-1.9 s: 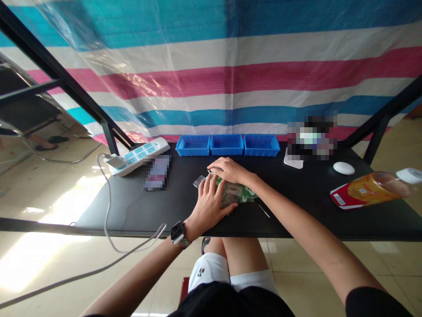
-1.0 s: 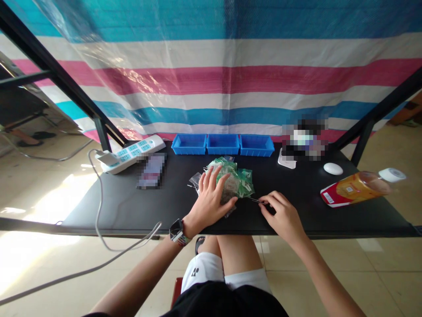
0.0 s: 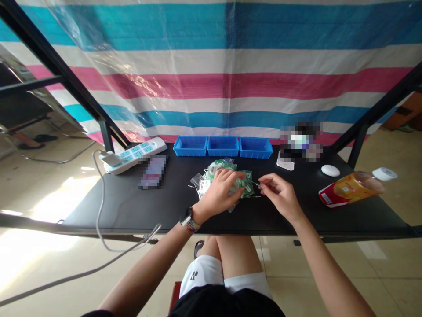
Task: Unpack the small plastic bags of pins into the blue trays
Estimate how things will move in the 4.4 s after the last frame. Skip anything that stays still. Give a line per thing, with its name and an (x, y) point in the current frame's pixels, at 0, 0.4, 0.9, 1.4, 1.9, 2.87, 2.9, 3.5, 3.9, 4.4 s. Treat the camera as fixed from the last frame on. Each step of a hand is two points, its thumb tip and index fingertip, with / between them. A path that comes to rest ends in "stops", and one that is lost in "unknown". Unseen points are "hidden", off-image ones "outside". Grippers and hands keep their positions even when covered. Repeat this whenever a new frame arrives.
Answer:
thin white-tipped stick: (256, 183) (238, 142) (233, 150) (227, 154) (226, 157) (233, 148) (234, 147) (229, 157) hidden hidden
left hand: (242, 188)/(248, 177) (234, 144)/(233, 146) (230, 147)/(230, 147) (222, 152)/(220, 157) (222, 155)/(221, 156) (223, 165)/(223, 166) (223, 167)/(224, 167) (223, 156)/(216, 151) (222, 154)/(221, 150) (222, 156)/(225, 152)
right hand: (259, 185)/(259, 183) (240, 144)/(241, 143) (236, 147)/(237, 148) (231, 154)/(233, 153) (229, 155)/(232, 156) (233, 149)/(236, 149) (233, 147)/(236, 147) (227, 161)/(224, 152) (227, 155)/(226, 156) (227, 154)/(228, 151)

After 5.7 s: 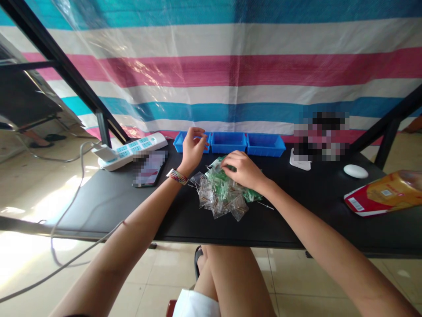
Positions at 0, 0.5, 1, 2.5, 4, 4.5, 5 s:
left hand: (206, 139)/(203, 134) (214, 147)/(215, 144) (216, 149)/(217, 147) (229, 153)/(233, 147) (209, 142)/(210, 132) (228, 152)/(229, 151) (220, 149)/(231, 139)
right hand: (224, 169)/(221, 172) (230, 170)/(221, 168) (230, 168)/(223, 168) (232, 150)/(234, 154) (237, 151)/(235, 155) (234, 149)/(232, 148) (233, 150)/(235, 151)

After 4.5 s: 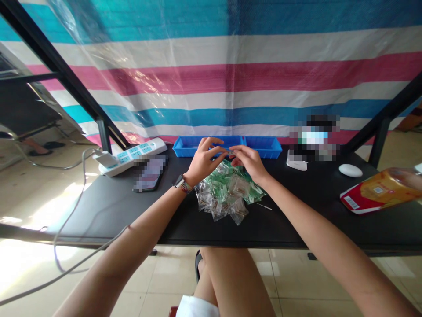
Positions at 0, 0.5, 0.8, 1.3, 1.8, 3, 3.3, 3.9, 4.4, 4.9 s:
small clear bag of pins: (228, 153) (227, 153) (225, 153) (196, 136) hidden hidden hidden hidden hidden hidden
small clear bag of pins: hidden hidden hidden hidden hidden (229, 151) (218, 143) hidden hidden hidden
small green bag of pins: hidden hidden hidden hidden hidden hidden hidden (230, 169) (227, 165) (229, 158)
left hand: (226, 154)/(228, 153) (219, 151)/(229, 142) (224, 152)/(227, 150) (202, 136)/(199, 132) (203, 138)/(201, 129) (222, 155)/(229, 144) (218, 144)/(217, 148) (195, 134)/(199, 138) (211, 144)/(213, 145) (224, 163)/(239, 150)
right hand: (232, 151)/(230, 150) (231, 152)/(233, 154) (232, 152)/(231, 155) (230, 164)/(227, 163) (225, 169)/(220, 169) (232, 151)/(233, 154) (236, 147)/(231, 155) (226, 177)/(224, 167) (230, 166)/(231, 167) (233, 149)/(235, 155)

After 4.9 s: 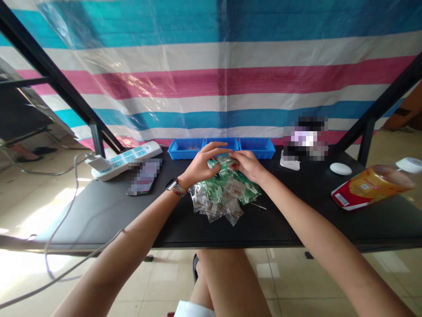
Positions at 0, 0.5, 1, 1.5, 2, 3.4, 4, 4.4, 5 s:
small green bag of pins: (224, 159) (222, 150) (223, 155) (223, 151) (255, 138) hidden hidden hidden hidden
small green bag of pins: hidden hidden hidden hidden hidden (225, 156) (225, 155) (224, 148) (239, 140)
left hand: (219, 164)/(233, 152) (222, 152)/(222, 157) (217, 155)/(224, 144) (224, 156)/(213, 164) (221, 167)/(226, 165) (221, 158)/(227, 153) (221, 154)/(223, 140) (222, 154)/(221, 153) (220, 152)/(222, 145)
right hand: (227, 151)/(230, 157) (231, 147)/(228, 150) (229, 152)/(231, 146) (225, 154)/(228, 157) (257, 135)/(262, 136) (229, 152)/(230, 145) (230, 152)/(232, 145) (232, 146)/(232, 153) (240, 140)/(242, 146)

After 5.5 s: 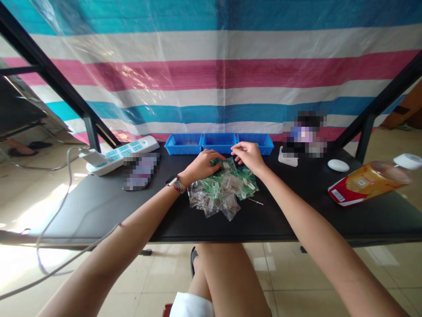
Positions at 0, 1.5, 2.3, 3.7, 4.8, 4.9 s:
small green bag of pins: (216, 162) (230, 141) hidden hidden hidden hidden
small green bag of pins: hidden hidden (214, 160) (219, 148) (229, 140) (236, 136)
left hand: (220, 166)/(225, 162) (219, 150)/(216, 164) (223, 164)/(224, 163) (223, 150)/(210, 158) (213, 153)/(217, 155) (212, 154)/(216, 155)
right hand: (232, 151)/(231, 151) (229, 143)/(233, 145) (227, 156)/(227, 159) (221, 156)/(224, 159) (226, 145)/(232, 151) (233, 139)/(237, 145)

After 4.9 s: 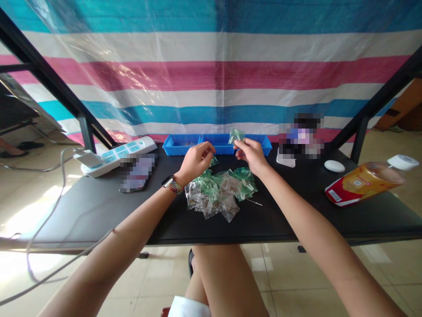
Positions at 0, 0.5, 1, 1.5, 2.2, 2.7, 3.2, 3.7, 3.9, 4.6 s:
small green bag of pins: (213, 161) (210, 162) (209, 159) (220, 150) (219, 146) (254, 142) stops
small green bag of pins: hidden hidden hidden hidden hidden hidden (209, 167) (215, 167) (217, 167) (224, 155)
left hand: (212, 154)/(216, 155) (213, 167)/(216, 160) (214, 161)/(216, 162) (213, 149)/(216, 144) (220, 148)/(215, 156) (208, 150)/(209, 155) (206, 161)/(211, 161) (214, 163)/(216, 159) (217, 162)/(217, 160) (217, 157)/(225, 145)
right hand: (233, 139)/(237, 145) (235, 145)/(234, 147) (228, 150)/(226, 153) (224, 153)/(224, 146) (219, 153)/(224, 156) (239, 142)/(239, 140) (232, 148)/(231, 148) (221, 170)/(217, 166) (222, 170)/(217, 165) (227, 152)/(229, 147)

